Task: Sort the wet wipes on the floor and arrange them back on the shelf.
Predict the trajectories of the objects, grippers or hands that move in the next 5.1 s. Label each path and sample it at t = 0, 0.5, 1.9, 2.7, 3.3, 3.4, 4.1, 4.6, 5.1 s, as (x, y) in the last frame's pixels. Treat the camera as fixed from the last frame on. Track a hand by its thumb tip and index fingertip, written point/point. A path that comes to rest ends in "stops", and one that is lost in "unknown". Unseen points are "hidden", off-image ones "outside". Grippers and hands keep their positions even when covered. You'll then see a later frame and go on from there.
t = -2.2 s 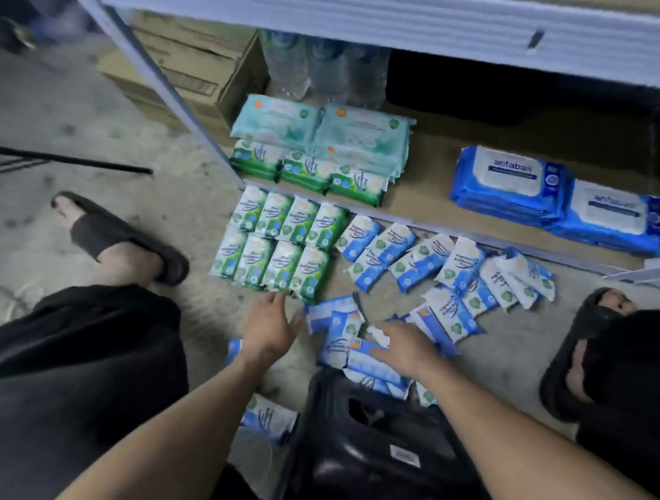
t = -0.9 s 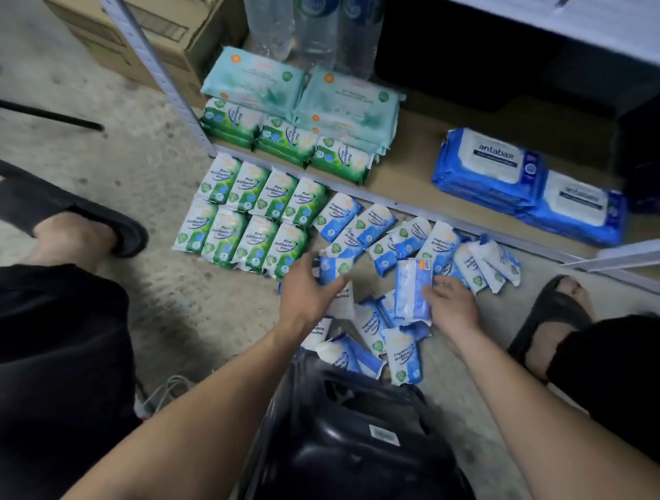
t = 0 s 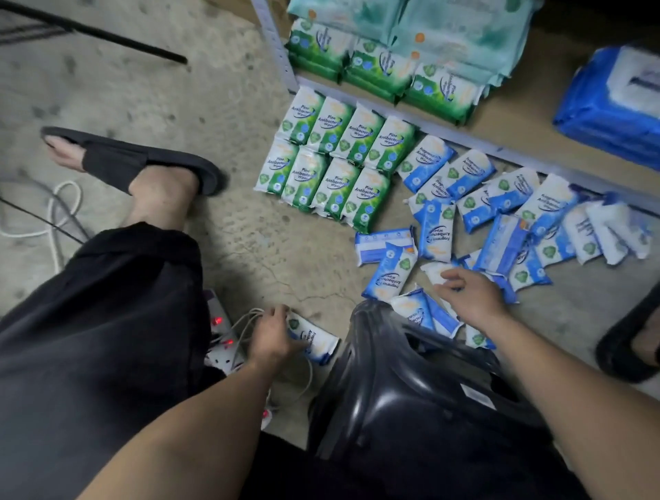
small blue-white wipes packet: (312, 338) (319, 337) outside hidden hidden hidden hidden hidden hidden
small blue-white wipes packet: (629, 227) (629, 227) (629, 227) (629, 227) (627, 220) (621, 221) (626, 239) outside outside
small blue-white wipes packet: (547, 206) (547, 206) (547, 206) (547, 206) (547, 206) (547, 206) (567, 211) (606, 206) (658, 186)
left hand: (309, 347)/(289, 317) (320, 336)/(300, 321) (575, 259)/(571, 203) (578, 249)/(581, 218) (577, 203)/(552, 186) (571, 202)/(548, 187) (570, 231)/(578, 181) (597, 218)/(614, 187) (634, 199)/outside
right hand: (434, 284)/(441, 278) (435, 293)/(442, 286) (654, 289)/(659, 255) (651, 301)/outside (646, 235)/(657, 234) (643, 229)/(651, 231) (625, 254)/(646, 263) outside outside

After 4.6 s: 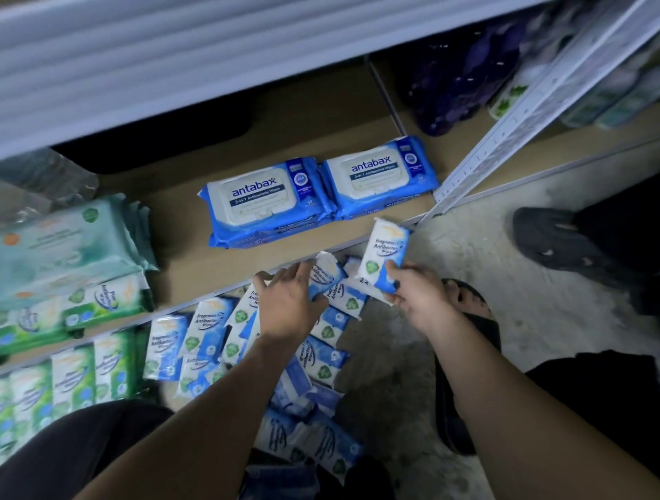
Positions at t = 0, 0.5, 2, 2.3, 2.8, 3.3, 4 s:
small blue-white wipes packet: (384, 254) (388, 230) (397, 207) (401, 203) (408, 199) stops
small blue-white wipes packet: (324, 274) (334, 242) (350, 236) (354, 230) (364, 225) (354, 229) (354, 229)
small blue-white wipes packet: hidden hidden (265, 319) (265, 319) (265, 319) (265, 325) (264, 334)
left hand: (319, 295)/(310, 262) (325, 267)/(318, 234) (335, 253)/(335, 234) (339, 250)/(334, 234) (350, 244)/(345, 229) (330, 272)/(334, 244) (271, 342)/(247, 324)
right hand: (384, 264)/(387, 269) (385, 238)/(392, 249) (396, 221)/(406, 217) (393, 230)/(393, 210) (403, 242)/(404, 228) (381, 274)/(383, 245) (350, 296)/(376, 290)

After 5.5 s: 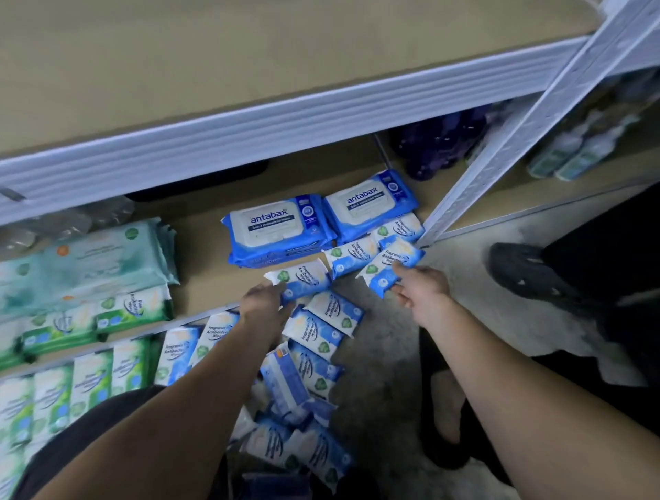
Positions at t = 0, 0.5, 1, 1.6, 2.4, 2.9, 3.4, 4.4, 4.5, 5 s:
small blue-white wipes packet: (390, 266) (393, 235) (393, 230) (399, 229) stops
right hand: (390, 264)/(399, 272) (389, 242)/(393, 248) (385, 244)/(399, 236) (366, 240)/(376, 213) (353, 235)/(352, 203) (354, 233)/(351, 199) (355, 288)/(352, 264) (335, 349)/(341, 320) (322, 368)/(331, 339) (307, 460)/(318, 418)

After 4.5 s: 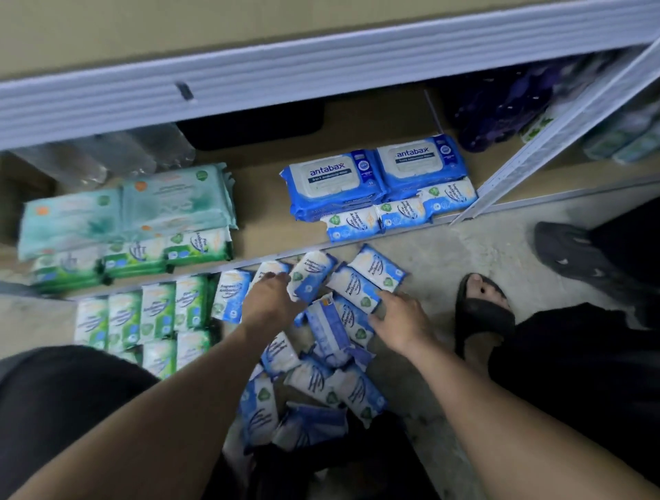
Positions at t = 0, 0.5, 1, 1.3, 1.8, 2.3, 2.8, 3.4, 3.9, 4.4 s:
small blue-white wipes packet: (279, 354) (270, 345) (273, 342) (274, 356) (304, 324) (414, 259) (466, 246) (491, 258) (431, 287) (426, 287)
small blue-white wipes packet: (358, 392) (350, 387) (350, 387) (347, 372) (375, 311) (516, 280) (581, 264) (575, 265) (483, 304) (459, 298)
left hand: (306, 299)/(288, 279) (273, 363)/(254, 342) (283, 354)/(255, 346) (276, 359)/(265, 361) (294, 335)/(282, 329) (408, 278)/(384, 264) (458, 231)/(437, 211) (482, 235)/(473, 222) (436, 268)/(428, 265) (429, 292)/(412, 270)
right hand: (368, 315)/(376, 293) (347, 396)/(356, 363) (342, 399)/(355, 377) (338, 364)/(347, 356) (385, 313)/(403, 295) (519, 297)/(539, 302) (604, 274)/(631, 265) (603, 246)/(628, 245) (490, 276)/(489, 276) (460, 295)/(473, 278)

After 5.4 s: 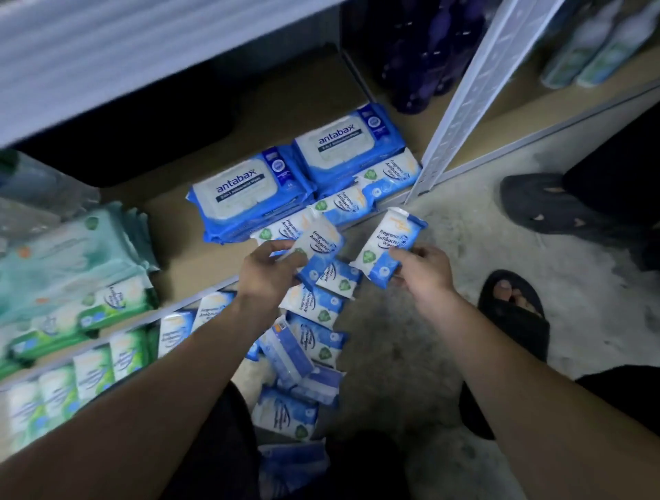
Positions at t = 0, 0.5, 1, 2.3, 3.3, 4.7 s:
small blue-white wipes packet: (315, 247) (252, 228) stops
small blue-white wipes packet: (389, 245) (322, 200) (309, 193) stops
small blue-white wipes packet: (337, 276) (337, 276) (337, 276) (331, 266) (379, 219) (383, 220)
small blue-white wipes packet: (312, 304) (312, 304) (312, 304) (305, 285) (354, 236) (355, 235)
left hand: (304, 253)/(297, 247) (223, 236)/(218, 242) (233, 237)/(226, 242) (309, 286)/(280, 267) (369, 259)/(335, 226) (142, 418)/(119, 366)
right hand: (382, 246)/(388, 252) (324, 208)/(331, 211) (310, 197)/(315, 201) (347, 280)/(355, 275) (385, 248)/(392, 217) (207, 370)/(215, 315)

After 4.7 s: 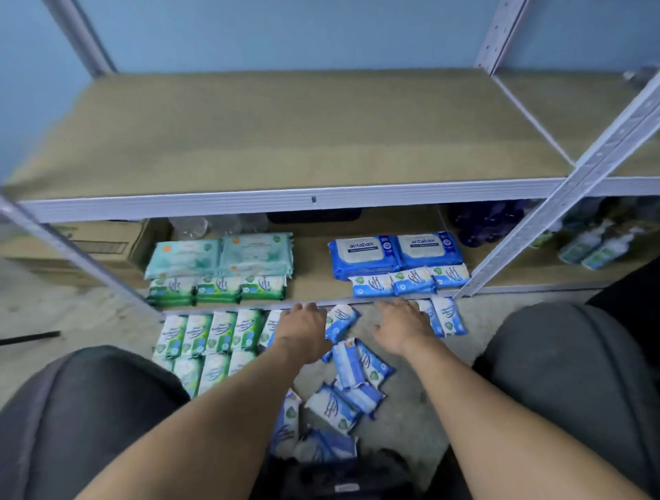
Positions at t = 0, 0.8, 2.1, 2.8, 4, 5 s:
small blue-white wipes packet: hidden (281, 397) (288, 387) (416, 310) (433, 331) (384, 329)
small blue-white wipes packet: (373, 364) (366, 355) (359, 358) (428, 315) (460, 335) (408, 336)
left hand: (332, 337)/(322, 312) (271, 402)/(266, 389) (286, 391)/(279, 386) (421, 310)/(417, 303) (432, 330)/(420, 314) (383, 342)/(377, 323)
right hand: (373, 325)/(376, 307) (349, 382)/(356, 360) (357, 373)/(367, 359) (425, 329)/(435, 304) (456, 338)/(455, 329) (422, 352)/(422, 333)

